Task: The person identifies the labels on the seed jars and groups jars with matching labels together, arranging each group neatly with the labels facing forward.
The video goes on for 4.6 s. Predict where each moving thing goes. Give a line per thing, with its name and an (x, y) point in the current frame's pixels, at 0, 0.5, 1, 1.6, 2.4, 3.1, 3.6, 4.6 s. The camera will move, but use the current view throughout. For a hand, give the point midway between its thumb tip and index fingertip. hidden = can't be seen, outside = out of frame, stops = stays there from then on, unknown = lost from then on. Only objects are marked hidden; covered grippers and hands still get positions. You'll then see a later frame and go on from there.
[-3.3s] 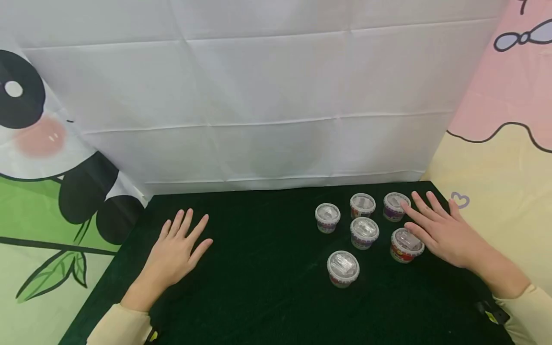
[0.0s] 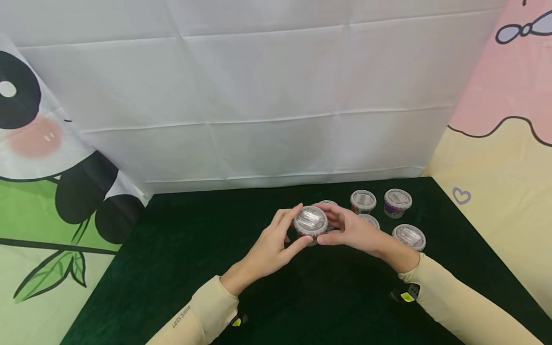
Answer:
seed jar with red label: (310, 224) (294, 205) (293, 201) (294, 206) (288, 205) (287, 209) (284, 210) (244, 204)
left hand: (300, 222) (281, 198) (278, 192) (278, 203) (274, 199) (271, 199) (267, 201) (229, 197)
right hand: (308, 221) (296, 194) (293, 190) (293, 194) (292, 193) (291, 197) (287, 198) (248, 197)

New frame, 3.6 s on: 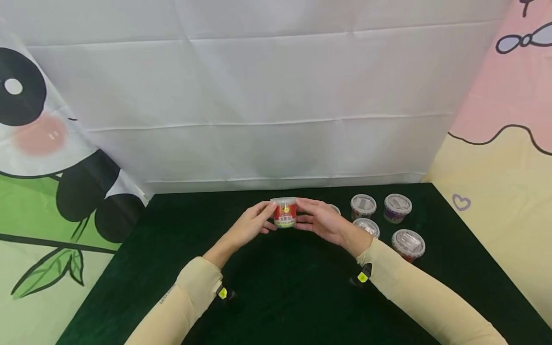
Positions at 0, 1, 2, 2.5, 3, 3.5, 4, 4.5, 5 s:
seed jar with red label: (285, 212) (244, 205) (231, 204) stops
left hand: (267, 203) (229, 198) (217, 198) (216, 200) (215, 201) (212, 198) (248, 189) (307, 212) (317, 219)
right hand: (288, 200) (249, 198) (235, 201) (232, 201) (232, 202) (237, 203) (281, 205) (326, 196) (327, 209)

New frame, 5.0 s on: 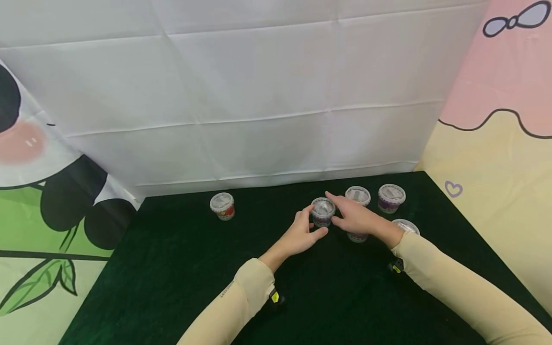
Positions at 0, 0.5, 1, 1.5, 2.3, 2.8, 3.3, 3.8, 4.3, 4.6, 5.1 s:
seed jar with purple label: (323, 212) (322, 212) (322, 212) (318, 210) (298, 208) (296, 213) stops
left hand: (312, 215) (312, 216) (311, 216) (305, 210) (280, 196) (279, 202) (280, 203) (281, 203) (281, 204) (283, 205) (275, 201)
right hand: (321, 204) (321, 207) (320, 208) (315, 205) (299, 199) (297, 201) stops

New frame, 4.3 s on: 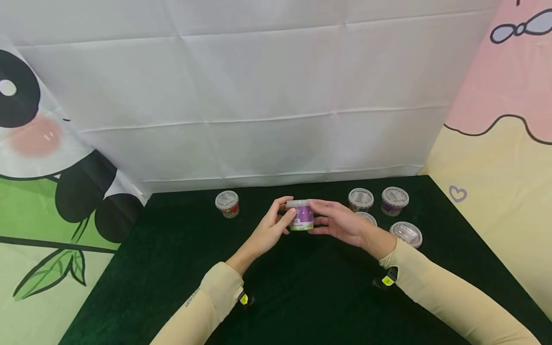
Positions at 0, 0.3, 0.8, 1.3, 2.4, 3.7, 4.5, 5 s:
seed jar with purple label: (300, 215) (300, 215) (298, 214) (296, 215) (289, 216) (273, 225) (248, 233) (230, 241)
left hand: (285, 203) (287, 204) (279, 200) (278, 201) (273, 202) (255, 213) (231, 222) (213, 229)
right hand: (300, 203) (298, 203) (298, 202) (297, 204) (291, 206) (274, 213) (247, 222) (230, 231)

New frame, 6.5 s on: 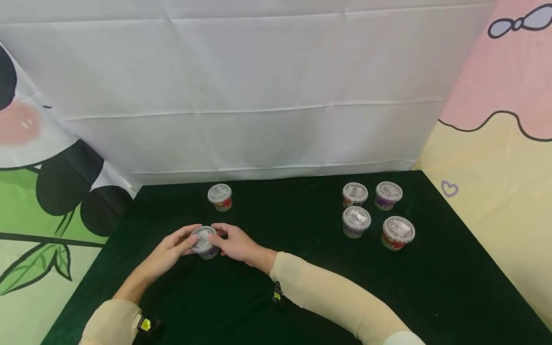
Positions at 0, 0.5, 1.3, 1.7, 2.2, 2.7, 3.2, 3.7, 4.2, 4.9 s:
left hand: (191, 230) (192, 231) (193, 231) (194, 231) (193, 225) (248, 206) (315, 210) (339, 225) (345, 226) (346, 231)
right hand: (203, 230) (203, 232) (203, 233) (203, 232) (210, 227) (262, 206) (338, 203) (359, 213) (354, 218) (354, 218)

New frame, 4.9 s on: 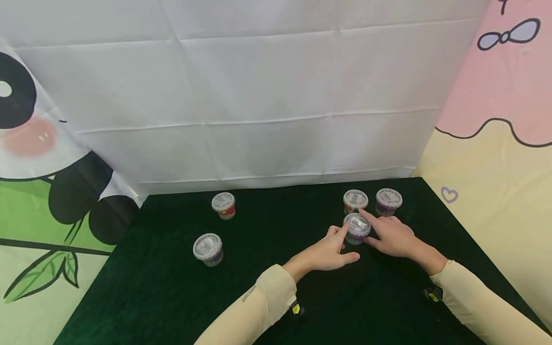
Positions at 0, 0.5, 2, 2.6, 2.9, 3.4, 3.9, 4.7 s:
seed jar with purple label: (357, 228) (358, 228) (329, 228) (306, 225) (300, 221) (294, 221) stops
left hand: (345, 236) (346, 236) (314, 219) (292, 210) (282, 207) (277, 206) stops
right hand: (353, 224) (353, 224) (327, 218) (310, 213) (305, 208) (294, 211) stops

